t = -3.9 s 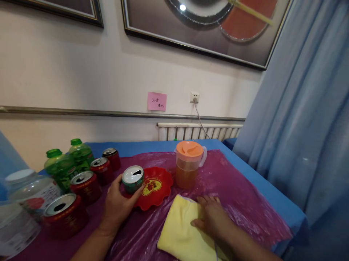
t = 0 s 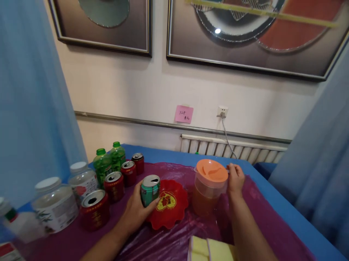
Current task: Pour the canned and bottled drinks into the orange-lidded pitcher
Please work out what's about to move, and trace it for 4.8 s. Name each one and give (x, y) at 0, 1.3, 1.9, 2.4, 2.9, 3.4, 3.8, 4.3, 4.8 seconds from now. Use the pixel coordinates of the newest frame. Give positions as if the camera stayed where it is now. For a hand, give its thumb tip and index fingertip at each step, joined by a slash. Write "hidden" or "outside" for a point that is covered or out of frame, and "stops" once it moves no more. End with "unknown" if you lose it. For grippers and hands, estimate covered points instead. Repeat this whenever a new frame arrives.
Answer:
green drink can: (151, 191) (170, 191) (170, 193) (171, 194) (170, 194) (171, 195) (171, 196) (171, 198) (172, 200)
orange-lidded pitcher: (208, 188) (207, 185) (207, 187) (206, 189) (205, 191) (204, 194) (204, 195) (205, 197) (206, 198)
left hand: (157, 196)/(148, 179) (173, 200)/(168, 182) (172, 203)/(168, 183) (173, 206)/(169, 185) (173, 207)/(169, 186) (174, 208)/(171, 187) (174, 210)/(171, 187) (175, 213)/(173, 192) (176, 215)/(173, 193)
right hand: (232, 161)/(229, 166) (225, 165)/(224, 173) (223, 164)/(228, 176) (218, 165)/(225, 178) (215, 167)/(224, 180) (212, 169)/(223, 181) (211, 170)/(224, 181) stops

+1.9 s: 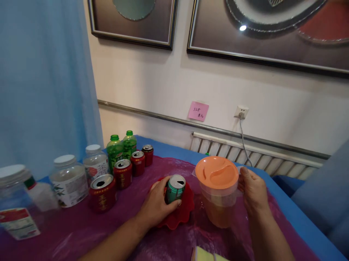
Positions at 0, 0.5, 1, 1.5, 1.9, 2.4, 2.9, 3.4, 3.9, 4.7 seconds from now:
green drink can: (176, 189) (177, 190) (176, 190) (176, 192) (176, 193) (176, 195) (177, 196) (178, 198) stops
orange-lidded pitcher: (218, 191) (216, 192) (214, 195) (212, 198) (212, 199) (213, 202) (213, 204) (213, 206) stops
left hand: (177, 201)/(175, 178) (178, 203)/(176, 181) (178, 205)/(176, 181) (178, 206)/(177, 182) (179, 208)/(177, 183) (179, 211)/(179, 189) (180, 214)/(179, 189) (181, 216)/(179, 190) (181, 218)/(180, 191) (182, 219)/(181, 192)
right hand: (240, 168)/(244, 182) (234, 168)/(241, 184) (230, 169)/(239, 186) (226, 171)/(238, 187) (225, 172)/(239, 188) (225, 175)/(240, 190) (226, 175)/(240, 191) (225, 176)/(240, 192) (224, 176)/(238, 193) (223, 178)/(236, 193)

